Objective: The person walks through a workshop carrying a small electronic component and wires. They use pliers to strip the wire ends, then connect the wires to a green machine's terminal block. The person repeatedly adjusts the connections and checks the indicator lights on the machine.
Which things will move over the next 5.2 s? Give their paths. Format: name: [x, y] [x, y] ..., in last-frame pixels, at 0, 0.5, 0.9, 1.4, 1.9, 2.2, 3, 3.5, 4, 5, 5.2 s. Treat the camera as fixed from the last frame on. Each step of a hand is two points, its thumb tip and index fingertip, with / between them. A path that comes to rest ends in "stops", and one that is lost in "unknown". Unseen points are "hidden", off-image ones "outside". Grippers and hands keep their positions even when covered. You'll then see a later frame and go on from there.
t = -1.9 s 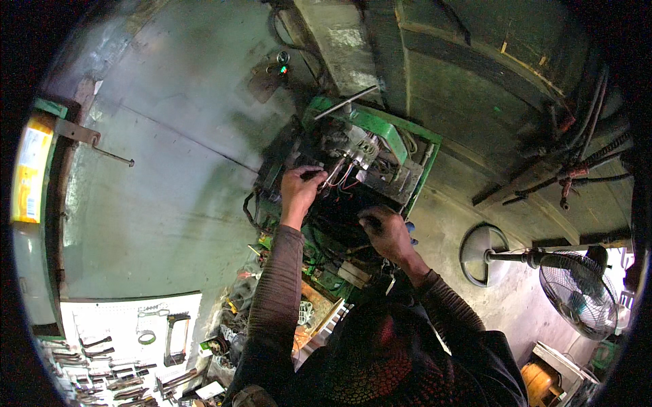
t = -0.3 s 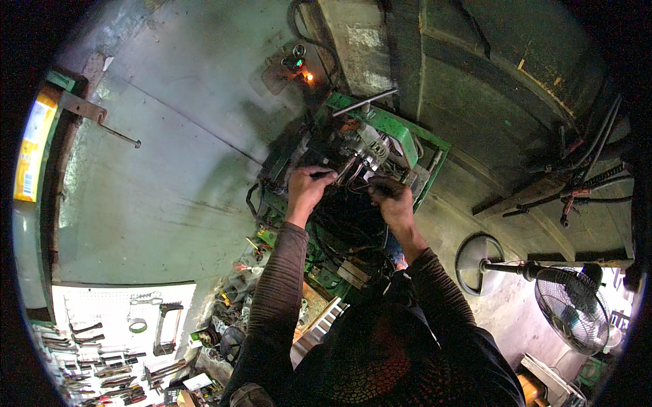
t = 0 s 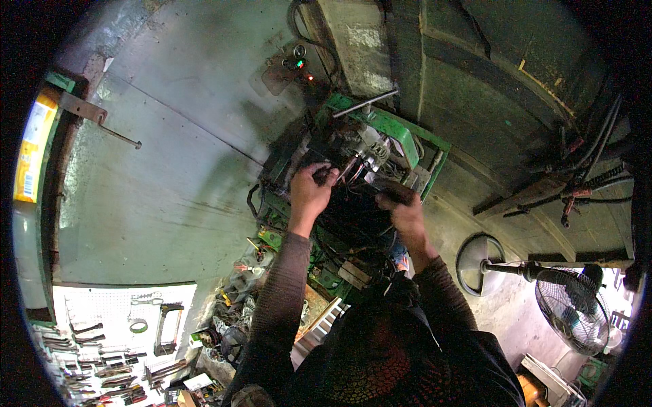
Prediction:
black test probe with lead: [322, 176] [387, 224] [369, 231] [327, 171] [323, 174] [322, 175] [363, 213] [356, 200] [355, 199] [358, 204] [359, 203]
thin wire with small connector: [375, 183] [385, 205] [375, 215] [359, 209] [355, 205] [360, 210] [379, 188] [370, 179] [369, 179] [372, 179] [378, 184]
left hand: [336, 171]/[327, 167] [392, 225]/[393, 218] [380, 228]/[374, 224] [341, 170]/[334, 167] [338, 173]/[331, 171] [337, 170]/[329, 167] [375, 212]/[376, 207] [368, 196]/[357, 192] [367, 196]/[352, 190] [368, 201]/[364, 197] [371, 202]/[364, 199]
right hand: [382, 195]/[381, 185] [387, 210]/[381, 200] [374, 216]/[372, 210] [359, 210]/[357, 206] [355, 206]/[355, 203] [359, 209]/[359, 205] [387, 190]/[385, 172] [382, 188]/[376, 170] [377, 192]/[368, 177] [374, 188]/[375, 186] [383, 185]/[379, 179]

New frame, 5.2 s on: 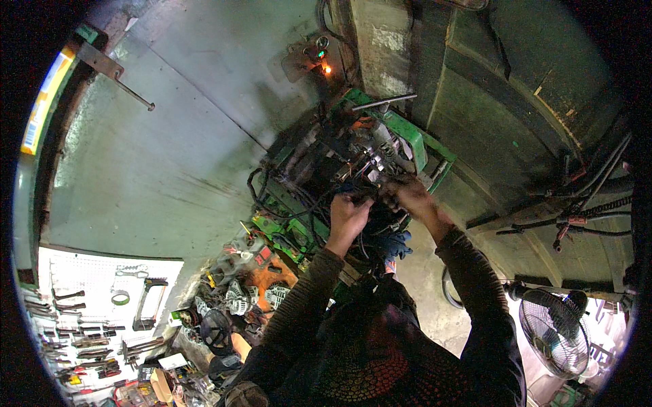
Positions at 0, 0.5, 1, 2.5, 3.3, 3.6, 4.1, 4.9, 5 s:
black test probe with lead: [360, 199] [359, 200] [368, 205] [332, 166] [332, 164] [332, 165] [323, 162] [344, 161] [344, 161]
left hand: [372, 200]/[366, 196] [374, 199]/[362, 198] [377, 205]/[369, 196] [341, 165]/[330, 168] [342, 164]/[333, 168] [342, 165]/[332, 170] [340, 161]/[332, 159] [349, 151]/[344, 174] [349, 151]/[344, 173]
right hand: [386, 186]/[382, 179] [386, 198]/[380, 184] [387, 187]/[382, 191] [334, 277]/[336, 273] [339, 278]/[339, 276] [337, 279]/[338, 277] [335, 285]/[317, 274] [340, 291]/[334, 269] [343, 292]/[338, 271]

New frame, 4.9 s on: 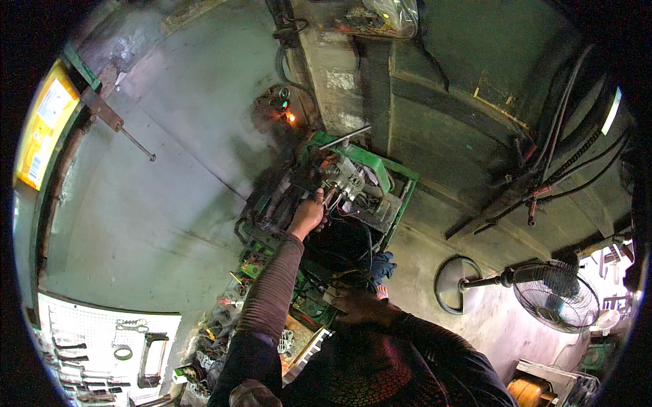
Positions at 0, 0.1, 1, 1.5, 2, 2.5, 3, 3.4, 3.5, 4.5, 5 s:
black test probe with lead: [319, 198] [318, 198] [305, 187] [262, 250] [260, 251] [264, 258] [275, 252] [308, 240] [308, 230] [305, 209] [304, 210]
left hand: [322, 188]/[321, 210] [321, 188]/[320, 209] [307, 175]/[302, 179] [257, 240]/[261, 243] [254, 242]/[261, 244] [261, 250]/[266, 250] [283, 244]/[283, 245] [319, 231]/[309, 230] [320, 221]/[306, 220] [317, 209]/[311, 204] [313, 209]/[310, 203]
right hand: [338, 319]/[327, 300] [340, 319]/[331, 301] [342, 103]/[333, 111] [289, 121]/[276, 136] [287, 139]/[276, 148] [296, 132]/[292, 141] [400, 145]/[393, 146] [386, 239]/[384, 235] [385, 237]/[382, 233] [342, 254]/[339, 242] [338, 230]/[335, 219]

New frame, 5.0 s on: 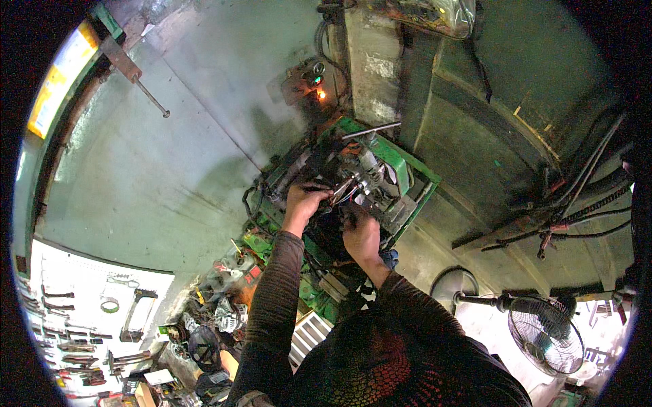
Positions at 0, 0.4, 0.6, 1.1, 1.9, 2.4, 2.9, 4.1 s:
left hand: [328, 193]/[326, 186] [315, 191]/[317, 186] [315, 192]/[317, 187] [314, 194]/[314, 190] [330, 195]/[327, 189] [329, 193]/[327, 191] stops
right hand: [350, 219]/[348, 207] [344, 199]/[344, 189] [344, 193]/[345, 183] [339, 197]/[341, 188] [331, 304]/[325, 294] [329, 299]/[324, 294] [328, 300]/[329, 296] [320, 300]/[313, 287]

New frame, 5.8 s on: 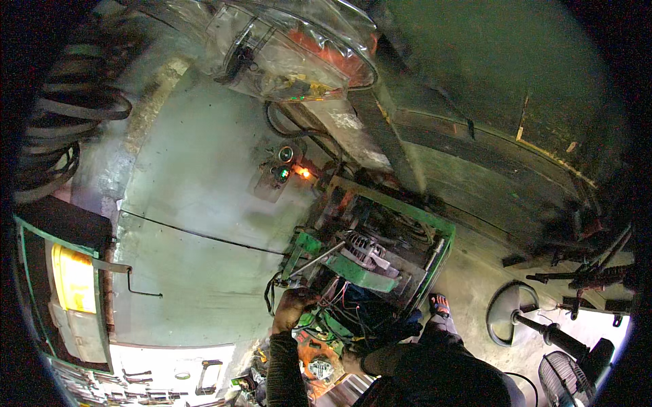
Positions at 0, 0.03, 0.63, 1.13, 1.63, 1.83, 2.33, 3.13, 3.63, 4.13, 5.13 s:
black test probe with lead: [311, 300] [311, 300] [310, 299] [309, 299] [309, 297] [308, 297] [310, 297] [309, 298] [308, 298] [310, 290] [328, 286]
left hand: [317, 297]/[316, 297] [316, 297]/[316, 297] [313, 298]/[316, 296] [315, 300]/[317, 296] [315, 299]/[316, 296] [313, 301]/[310, 292] [310, 300]/[310, 293] [312, 299]/[313, 295] [312, 301]/[310, 292] [312, 292]/[310, 275] [328, 282]/[325, 281]
right hand: [346, 376]/[344, 370] [346, 376]/[344, 370] [344, 379]/[343, 372] [346, 382]/[345, 374] [348, 382]/[348, 374] [358, 376]/[359, 369] [379, 378]/[380, 371] [463, 311]/[464, 311] [449, 297]/[453, 300] [457, 306]/[458, 307] [458, 327]/[458, 329]

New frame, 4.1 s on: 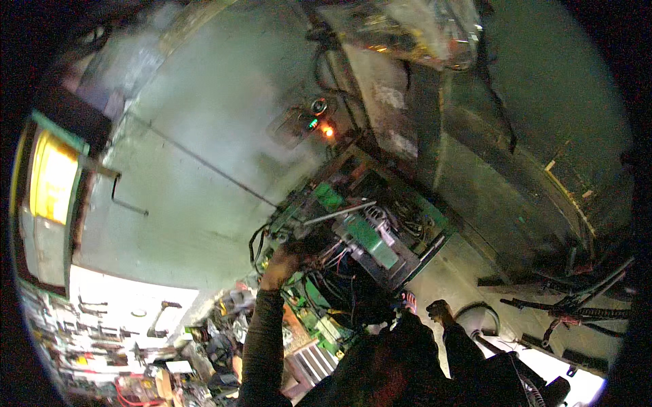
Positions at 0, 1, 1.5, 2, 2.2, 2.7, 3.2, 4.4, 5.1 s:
black test probe with lead: [304, 251] [322, 252] [321, 252] [323, 251] [324, 249] [328, 250] [328, 253] [315, 256] [328, 250]
left hand: [306, 254]/[307, 236] [324, 249]/[320, 247] [324, 246]/[322, 244] [327, 247]/[325, 242] [327, 246]/[326, 239] [332, 247]/[327, 243] [331, 247]/[328, 241] [320, 254]/[320, 243] [331, 244]/[327, 237]
right hand: [428, 310]/[428, 312] [426, 330]/[425, 332] [421, 324]/[421, 327] [419, 325]/[420, 328] [419, 326]/[420, 328] [431, 329]/[432, 332] [428, 330]/[430, 332] [419, 322]/[423, 323] [417, 325]/[418, 324]

